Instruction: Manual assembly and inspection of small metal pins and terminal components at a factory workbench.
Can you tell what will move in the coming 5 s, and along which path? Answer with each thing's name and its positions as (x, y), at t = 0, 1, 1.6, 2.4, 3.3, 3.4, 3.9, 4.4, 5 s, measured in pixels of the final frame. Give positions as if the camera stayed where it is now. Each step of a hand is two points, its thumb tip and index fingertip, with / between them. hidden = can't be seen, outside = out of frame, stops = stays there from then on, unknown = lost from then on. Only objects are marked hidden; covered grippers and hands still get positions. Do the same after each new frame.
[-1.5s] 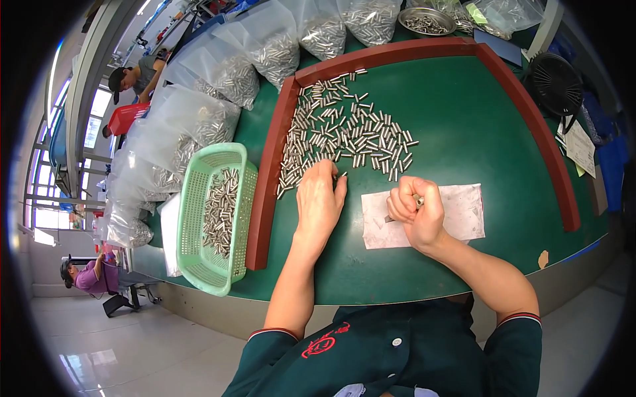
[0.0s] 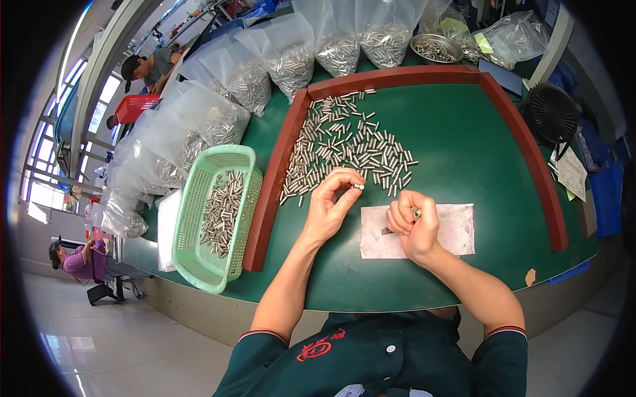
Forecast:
pair of small metal pins: (358, 187) (377, 224) (378, 223) (379, 217) (369, 205) (370, 203) (369, 200) (364, 199) hidden
left hand: (358, 192)/(358, 187) (374, 227)/(371, 222) (375, 226)/(375, 221) (373, 218)/(378, 214) (366, 206)/(369, 204) (365, 204)/(369, 203) (362, 194)/(375, 199) (355, 189)/(369, 198) (343, 180)/(354, 170)
right hand: (409, 199)/(410, 219) (424, 190)/(420, 216) (416, 194)/(410, 221) stops

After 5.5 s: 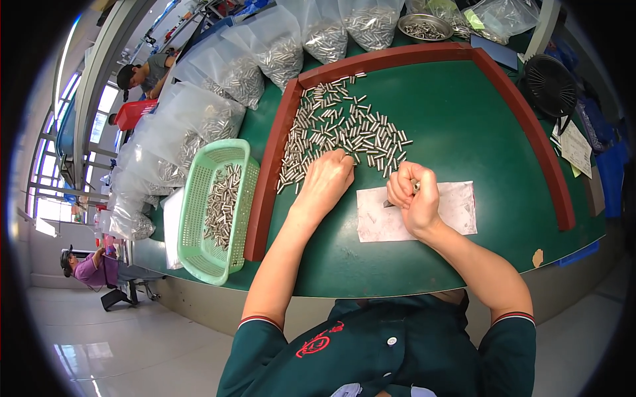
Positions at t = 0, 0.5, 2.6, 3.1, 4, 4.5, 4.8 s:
pair of small metal pins: hidden (360, 178) (361, 191) (363, 193) (341, 183) hidden hidden
left hand: (345, 171)/(343, 167) (358, 183)/(361, 177) (361, 195)/(365, 187) (360, 191)/(370, 188) (359, 173)/(357, 179) (367, 163)/(359, 163) (363, 171)/(358, 172)

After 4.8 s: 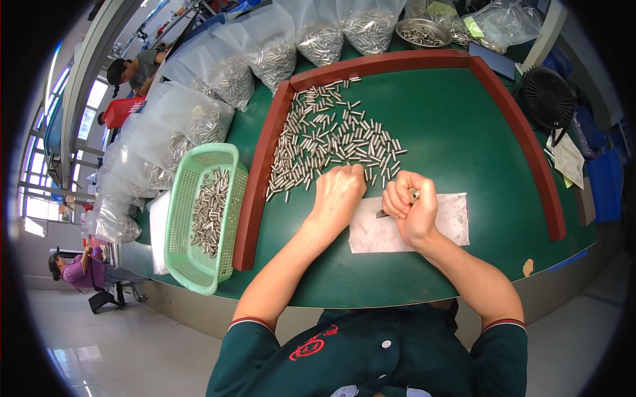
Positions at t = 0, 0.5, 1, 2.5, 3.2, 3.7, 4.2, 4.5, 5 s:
small metal pin: hidden (352, 188) (359, 198) (368, 221) (370, 223) (368, 220) (368, 220) (369, 221) (361, 214)
left hand: (355, 179)/(350, 180) (352, 192)/(348, 185) (359, 206)/(356, 201) (367, 227)/(362, 223) (366, 228)/(362, 225) (359, 207)/(359, 207) (334, 184)/(356, 202) (361, 227)/(357, 217) (354, 216)/(356, 211)
right hand: (408, 178)/(408, 201) (408, 177)/(408, 200) (407, 179)/(407, 202) (405, 182)/(409, 207) (398, 191)/(402, 217) (399, 184)/(401, 211) (400, 181)/(403, 209) unknown

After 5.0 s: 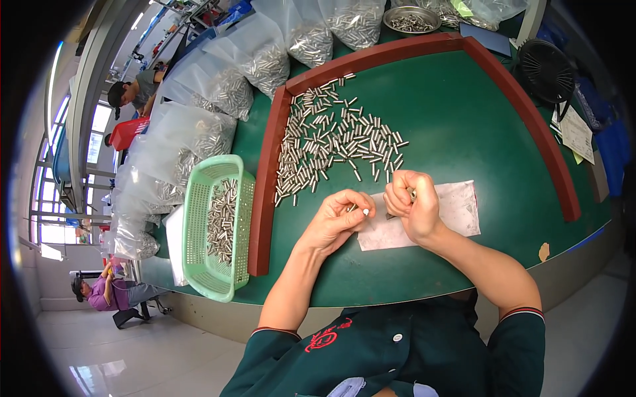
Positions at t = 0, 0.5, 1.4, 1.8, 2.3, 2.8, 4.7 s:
small metal pin: (366, 211) (363, 210) (378, 211) (381, 213) (382, 214) (366, 197) hidden
small metal pin: (358, 176) (358, 176) (358, 176) (358, 176) (358, 176) (358, 176) (377, 212)
left hand: (360, 214)/(362, 209) (356, 210)/(359, 207) (374, 216)/(368, 211) (375, 218)/(370, 217) (376, 218)/(370, 218) (361, 203)/(363, 202) (369, 215)/(363, 214)
right hand: (403, 177)/(409, 201) (402, 176)/(408, 201) (414, 166)/(417, 195) unknown

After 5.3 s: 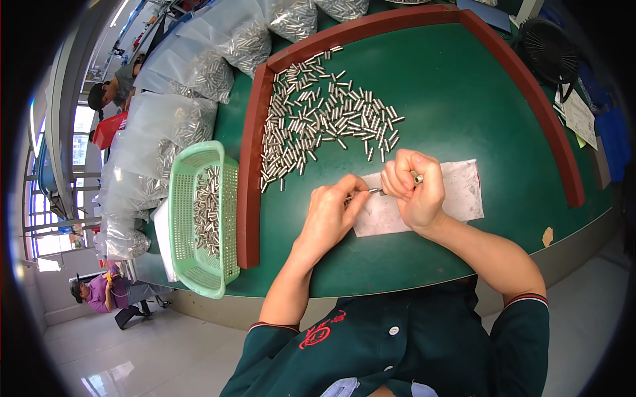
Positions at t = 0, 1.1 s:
small metal pin: (372, 191) (349, 172)
left hand: (363, 194)/(357, 192) (337, 169)/(358, 168)

